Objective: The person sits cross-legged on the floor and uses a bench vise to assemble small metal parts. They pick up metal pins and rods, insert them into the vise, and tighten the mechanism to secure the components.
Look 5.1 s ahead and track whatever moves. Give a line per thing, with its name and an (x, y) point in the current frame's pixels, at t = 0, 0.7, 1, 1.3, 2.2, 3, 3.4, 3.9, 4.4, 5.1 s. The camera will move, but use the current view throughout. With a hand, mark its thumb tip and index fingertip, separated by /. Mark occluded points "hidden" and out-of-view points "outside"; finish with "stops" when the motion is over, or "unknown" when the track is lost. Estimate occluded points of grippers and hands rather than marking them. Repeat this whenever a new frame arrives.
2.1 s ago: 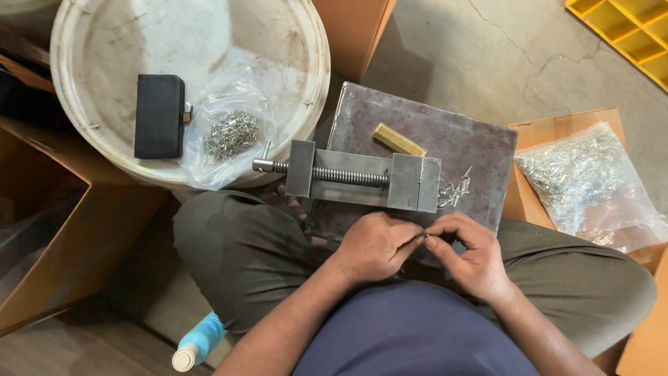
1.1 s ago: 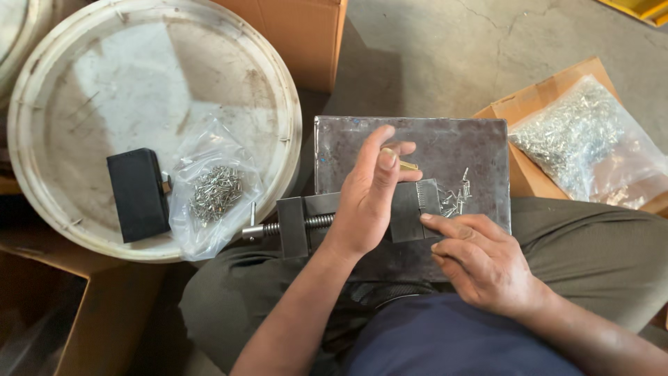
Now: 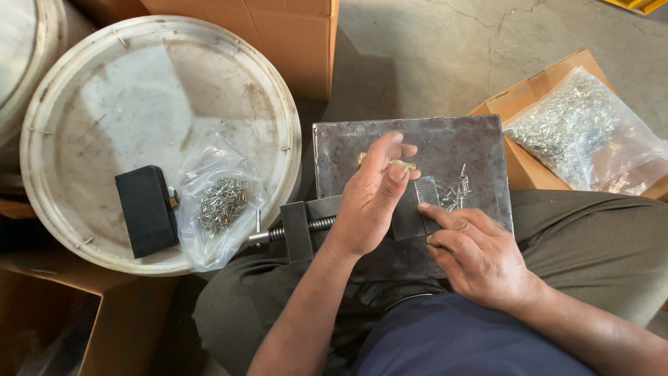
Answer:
small silver metal pin: hidden (434, 217) (440, 218) (448, 220) (468, 224) (452, 232) (457, 230) (437, 242) (421, 205) (420, 224)
left hand: (398, 167)/(401, 134) (385, 159)/(399, 129) (383, 159)/(395, 129) (385, 161)/(393, 129) (437, 210)/(409, 147) (429, 205)/(407, 164) (429, 215)/(405, 157) (400, 175)/(403, 151) (403, 202)/(409, 154) (405, 193)/(406, 139)
right hand: (430, 249)/(438, 237) (444, 219)/(449, 210) (434, 242)/(436, 231) (431, 246)/(434, 233) (475, 226)/(480, 216) (460, 237)/(461, 227) (463, 231)/(463, 221) (439, 238)/(451, 230) (437, 207)/(440, 200) (430, 223)/(429, 213)

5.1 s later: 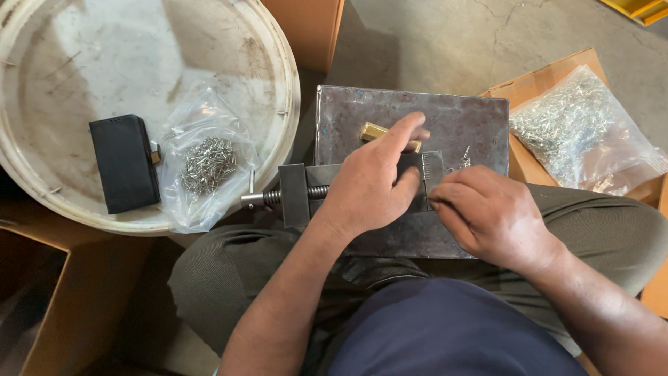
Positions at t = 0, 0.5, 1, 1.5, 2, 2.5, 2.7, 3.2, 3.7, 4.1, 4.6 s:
small silver metal pin: (430, 201) (459, 183) stops
small silver metal pin: hidden hidden (453, 173) (415, 225) (429, 202) (450, 167) (445, 171) stops
small silver metal pin: hidden hidden hidden hidden hidden hidden hidden hidden (463, 147) (465, 147) (442, 210)
left hand: (413, 172)/(420, 114) (388, 218)/(386, 211) (414, 239)/(407, 219) (410, 235)/(404, 231) (408, 227)/(394, 230) (443, 229)/(430, 213) (441, 231)/(431, 215) (436, 231)/(426, 218) (435, 229)/(424, 219) (435, 227)/(425, 217) (450, 228)/(442, 214)
right hand: (435, 205)/(435, 194) (481, 155)/(480, 144) (456, 178)/(457, 173) (420, 225)/(416, 229) (426, 220)/(428, 215) (451, 169)/(455, 163) (444, 169)/(448, 163) (485, 139)/(484, 129) (467, 152)/(469, 142) (470, 149)/(473, 144) (447, 206)/(453, 202)

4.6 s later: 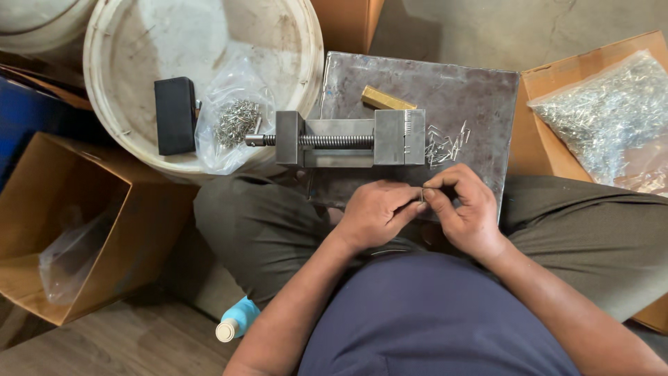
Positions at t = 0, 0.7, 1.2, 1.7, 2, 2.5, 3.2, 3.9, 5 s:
small silver metal pin: (422, 192) (421, 192) (421, 197) (429, 176) (417, 184) (420, 191) (422, 155) (408, 154) (410, 154)
small silver metal pin: (422, 198) (417, 194) (418, 198) (423, 179) (414, 185) (416, 192) (417, 193) (412, 193) (409, 194)
left hand: (424, 208)/(422, 197) (418, 200)/(415, 199) (419, 203)/(414, 208) (409, 194)/(411, 192) (410, 191)/(410, 189) (413, 195)/(411, 197) (411, 195)/(411, 200) (404, 193)/(406, 204) (404, 198)/(407, 205)
right hand: (428, 190)/(434, 186) (428, 195)/(429, 189) (428, 202)/(429, 199) (438, 180)/(436, 177) (424, 188)/(423, 184) (426, 196)/(426, 191) (436, 159)/(440, 151) (417, 158)/(420, 152) (418, 199)/(418, 187)

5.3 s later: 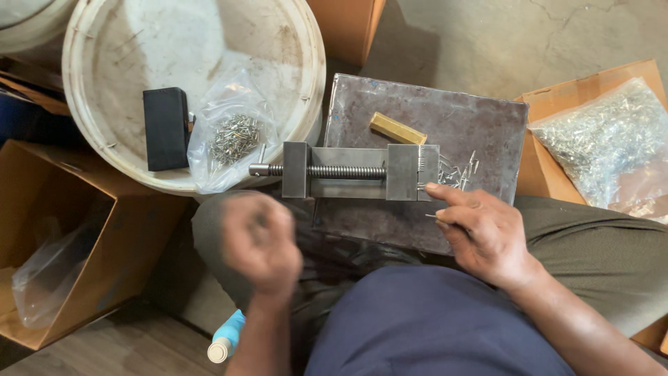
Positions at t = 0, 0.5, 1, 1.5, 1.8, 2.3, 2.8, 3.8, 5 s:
left hand: (278, 202)/(267, 203) (245, 159)/(264, 152) (262, 157)/(263, 135) (259, 159)/(267, 143) (253, 162)/(268, 151) (263, 159)/(264, 155) (266, 165)/(247, 156) (266, 181)/(244, 167) (260, 161)/(250, 156)

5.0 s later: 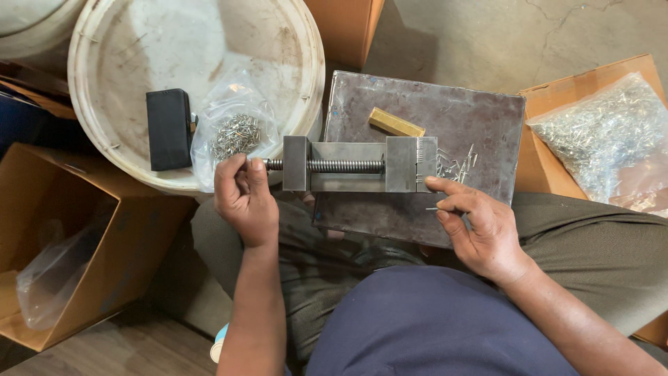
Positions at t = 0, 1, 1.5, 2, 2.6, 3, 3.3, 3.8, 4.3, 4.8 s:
small silver metal pin: (431, 209) (431, 208) (437, 193) (413, 175) stops
left hand: (257, 159)/(247, 155) (254, 157)/(272, 162) (242, 159)/(260, 150) (217, 156)/(234, 139) (219, 156)/(236, 141) (190, 166)/(224, 144) (192, 163)/(224, 142) (198, 163)/(225, 142) (200, 161)/(223, 141) (205, 159)/(225, 143)
right hand: (437, 211)/(447, 204) (436, 210)/(446, 203) (442, 195)/(449, 188) (420, 180)/(423, 172) (464, 156)/(460, 148) (478, 153)/(479, 143) (468, 157)/(468, 147) (478, 152)/(482, 147) (480, 161)/(482, 154) (465, 168)/(466, 155)

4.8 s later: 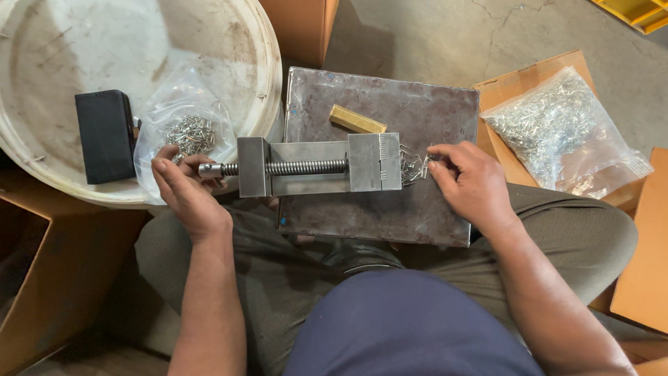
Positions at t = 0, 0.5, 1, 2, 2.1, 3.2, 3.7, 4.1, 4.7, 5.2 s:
small silver metal pin: (427, 160) (432, 168) (446, 181) (403, 174) (402, 170) (390, 158) stops
left hand: (154, 165)/(177, 147) (153, 160)/(176, 142) (155, 161)/(177, 143) (167, 159)/(173, 146) (165, 158)/(174, 145) (166, 157)/(180, 142) (169, 157)/(180, 142) (168, 156)/(181, 141) (160, 156)/(170, 140) (238, 260)/(236, 239)
right hand: (431, 165)/(432, 153) (443, 175)/(444, 167) (456, 182)/(452, 177) (412, 176)/(409, 173) (412, 171)/(409, 169) (399, 165)/(397, 157) (399, 165)/(397, 156) (398, 166)/(396, 158) (442, 170)/(443, 162) (435, 179)/(436, 165)

